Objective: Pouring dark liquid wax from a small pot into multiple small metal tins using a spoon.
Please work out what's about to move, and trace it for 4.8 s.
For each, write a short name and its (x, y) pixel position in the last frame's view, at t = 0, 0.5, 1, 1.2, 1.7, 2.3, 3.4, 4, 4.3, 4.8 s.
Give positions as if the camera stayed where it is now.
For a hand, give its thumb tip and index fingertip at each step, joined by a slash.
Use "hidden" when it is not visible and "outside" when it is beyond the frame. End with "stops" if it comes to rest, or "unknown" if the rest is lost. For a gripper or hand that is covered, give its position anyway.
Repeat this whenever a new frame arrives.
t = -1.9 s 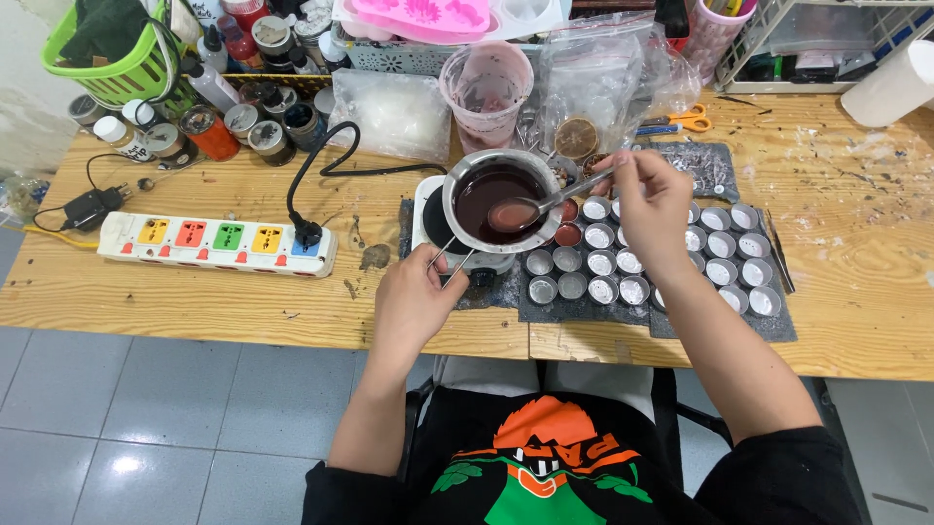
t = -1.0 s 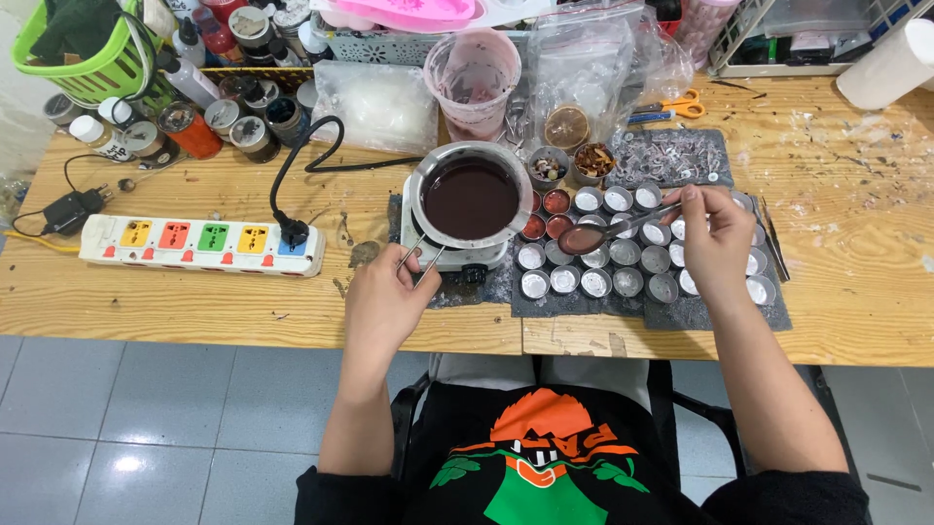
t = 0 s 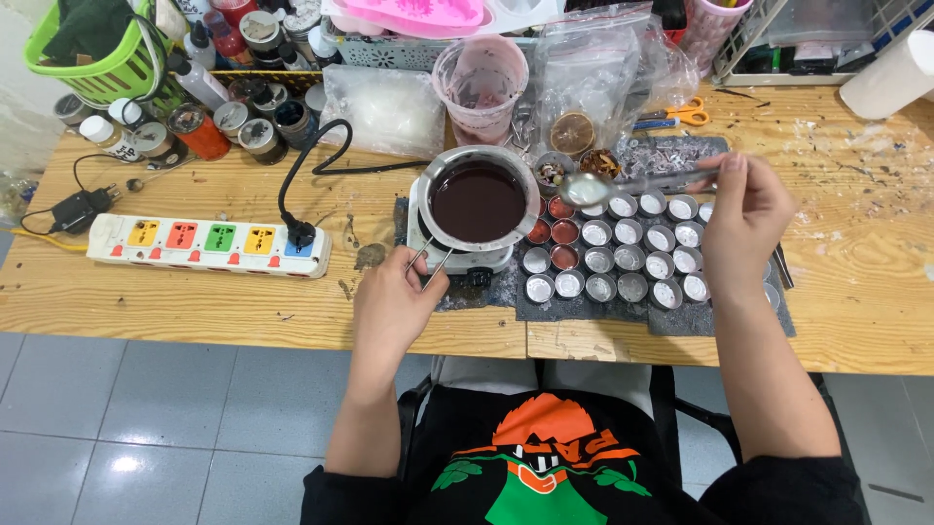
metal spoon: (635, 184) (533, 190) (576, 178) (612, 185) (627, 225) (629, 220) (524, 188) (597, 208) (598, 227) (588, 232)
right hand: (728, 158)/(699, 171) (562, 159)/(553, 169) (655, 122)/(633, 142) (695, 135)/(670, 152) (680, 201)/(663, 211) (686, 195)/(669, 207) (587, 132)/(569, 149) (675, 152)/(651, 170) (645, 196)/(632, 206) (620, 224)/(610, 227)

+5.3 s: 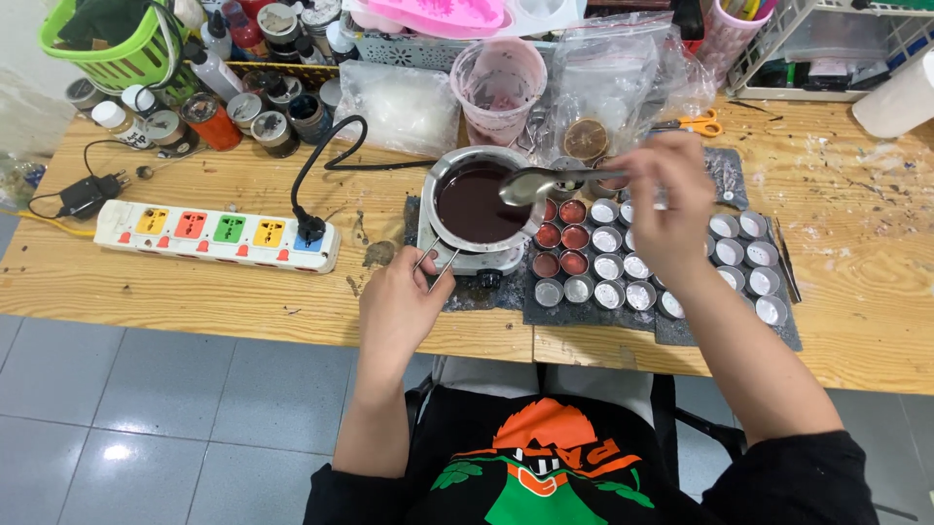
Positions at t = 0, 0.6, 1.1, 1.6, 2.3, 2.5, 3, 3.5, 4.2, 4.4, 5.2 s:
small steel melting pot: (483, 200) (483, 202) (483, 199) (480, 198) (482, 199) (482, 200) (482, 201) (509, 204) (519, 201) (519, 202) (549, 211)
metal spoon: (569, 178) (551, 185) (608, 198) (603, 232) (638, 191) (619, 167) (543, 195) (591, 199) (646, 259) (647, 262) (637, 209)
left hand: (448, 274)/(429, 275) (448, 276)/(428, 278) (448, 273)/(427, 275) (448, 273)/(429, 276) (449, 274)/(431, 277) (449, 274)/(431, 277) (451, 276)/(430, 281) (473, 282)/(450, 285) (484, 278)/(462, 279) (486, 278)/(464, 279) (509, 282)/(487, 282)
right hand: (630, 157)/(612, 161) (621, 128)/(601, 147) (690, 146)/(665, 163) (653, 206)/(636, 214) (727, 166)/(699, 177) (717, 138)/(691, 148) (575, 163)/(561, 171) (670, 151)/(646, 165) (704, 231)/(684, 239) (698, 245)/(681, 251) (696, 195)/(677, 199)

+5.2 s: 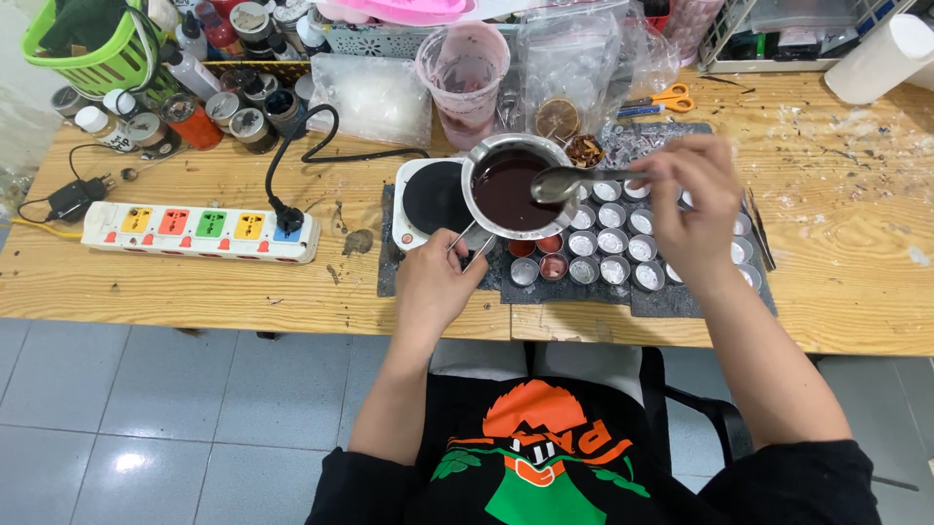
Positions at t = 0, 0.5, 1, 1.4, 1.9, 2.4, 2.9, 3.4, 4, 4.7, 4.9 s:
small steel melting pot: (518, 187) (528, 190) (504, 171) (488, 164) (475, 166) (466, 172) (481, 181) (506, 186) (481, 163) (484, 164) (492, 164)
metal spoon: (597, 176) (586, 190) (624, 211) (616, 232) (606, 226) (575, 242) (585, 174) (558, 189) (592, 225) (583, 237) (616, 222)
left hand: (481, 259)/(460, 260) (488, 263)/(468, 261) (472, 247)/(452, 247) (458, 242)/(438, 243) (445, 245)/(425, 248) (437, 251)/(416, 256) (450, 259)/(428, 262) (467, 264)/(447, 264) (451, 243)/(429, 245) (452, 242)/(433, 246) (458, 241)/(438, 243)
right hand: (651, 159)/(635, 165) (658, 145)/(637, 161) (704, 162)/(679, 177) (674, 199)/(656, 209) (672, 187)/(654, 199) (607, 237)/(598, 241) (683, 147)/(656, 160) (625, 140)/(606, 155) (653, 177)/(635, 193) (620, 227)/(611, 237) (700, 193)/(675, 204)

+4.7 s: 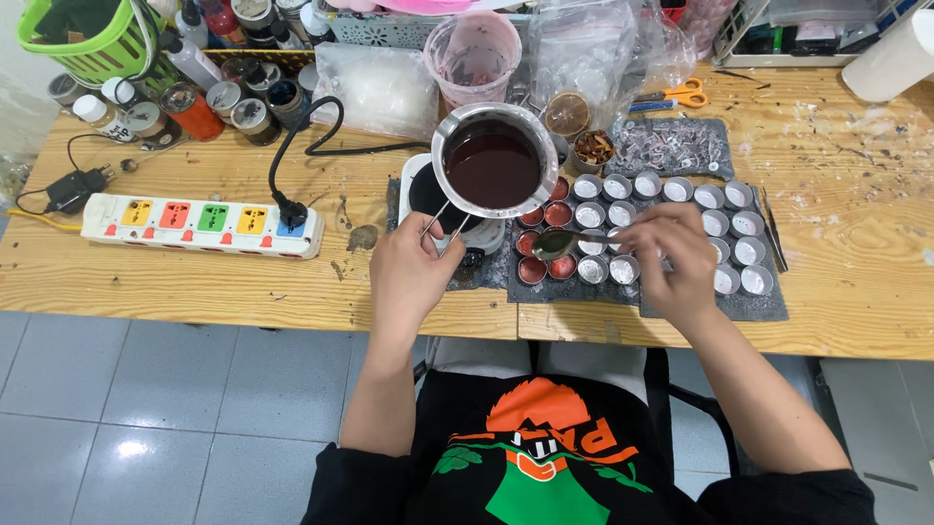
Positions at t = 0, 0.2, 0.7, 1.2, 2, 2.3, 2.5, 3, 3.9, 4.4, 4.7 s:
small steel melting pot: (493, 160) (502, 161) (541, 169) (554, 164) (508, 146) (496, 146) (494, 151) (499, 158) stops
metal spoon: (594, 238) (628, 222) (626, 161) (610, 170) (664, 153) (662, 151) (659, 148) (644, 172) (639, 174) (639, 174) (653, 164)
left hand: (460, 240)/(440, 244) (465, 239)/(445, 241) (497, 246)/(475, 244) (519, 239)/(490, 241) (476, 225)/(457, 229) (463, 227)/(444, 231) (461, 230)/(443, 235) (462, 238)/(446, 241) stops
right hand: (633, 228)/(623, 238) (715, 194)/(689, 205) (697, 155)/(678, 157) (689, 126)/(666, 139) (745, 116)/(718, 128) (716, 128)/(696, 137) (705, 131)/(688, 138) (674, 165)/(666, 168) (666, 168)/(659, 170) (669, 167)/(660, 170) (682, 160)/(673, 162)

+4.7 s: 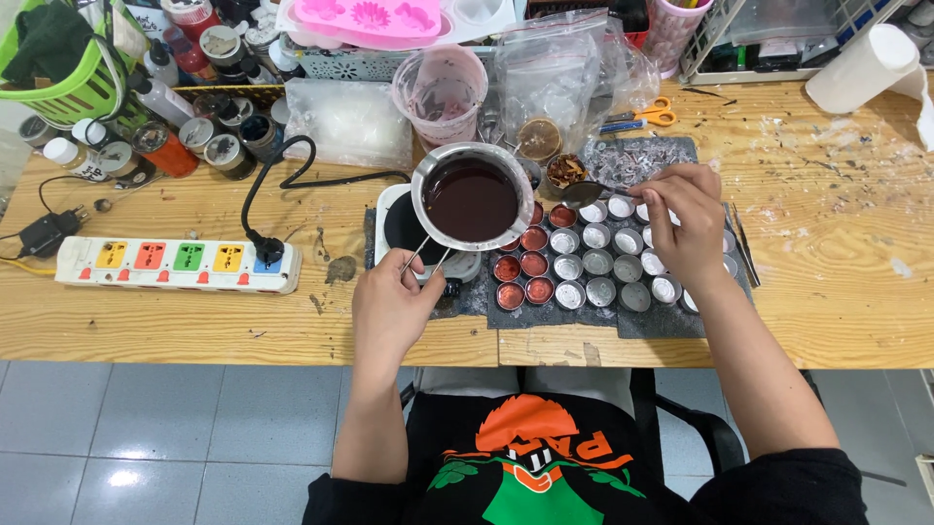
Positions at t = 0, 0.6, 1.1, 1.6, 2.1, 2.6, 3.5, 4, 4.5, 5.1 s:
small steel melting pot: (471, 197) (510, 200) (552, 206) (549, 201) (525, 193) (512, 190) (518, 194) (525, 192) (544, 196) (549, 200)
metal spoon: (619, 191) (593, 183) (605, 201) (631, 185) (620, 188) stops
left hand: (440, 276)/(422, 280) (472, 273)/(452, 273) (513, 273)/(489, 277) (511, 273)/(489, 274) (489, 271)/(468, 273) (475, 271)/(457, 273) (480, 272)/(461, 274) (486, 270)/(467, 271) (502, 272)/(482, 272) (508, 273)/(487, 276)
right hand: (645, 189)/(637, 191) (652, 166)/(632, 172) (669, 161)/(648, 175) (675, 162)/(658, 170) (628, 195)/(616, 186) (620, 240)/(596, 224) (633, 229)/(618, 227) (685, 212)/(660, 207) (718, 213)/(698, 198) (693, 224)/(698, 217)

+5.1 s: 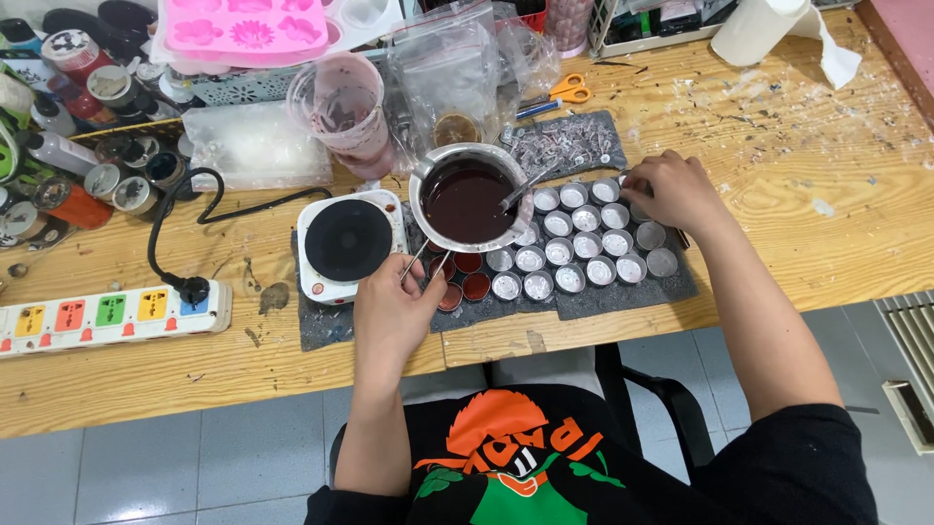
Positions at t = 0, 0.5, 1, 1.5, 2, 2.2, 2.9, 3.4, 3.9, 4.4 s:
small steel melting pot: (470, 198) (460, 198) (454, 202) (451, 202) (461, 210) (459, 212) (451, 216) (414, 204) (405, 202) (437, 209)
metal spoon: (527, 185) (527, 185) (527, 185) (527, 185) (527, 185) (493, 210) (477, 206) (536, 197) (511, 216) (480, 201)
left hand: (442, 278)/(422, 284) (432, 280)/(413, 285) (428, 283)/(409, 288) (426, 285)/(406, 292) (431, 294)/(412, 301) (430, 299)/(410, 302) (431, 298)/(409, 305) (398, 294)/(380, 298) (389, 291)/(373, 295) (415, 291)/(396, 297)
right hand: (626, 197)/(630, 189) (639, 176)/(645, 174) (635, 173)/(644, 169) (634, 194)/(639, 190) (576, 205)/(564, 172) (540, 183)/(524, 176) (578, 147)/(563, 162) (640, 135)/(622, 154) (571, 192)/(565, 200) (587, 162)/(576, 175)

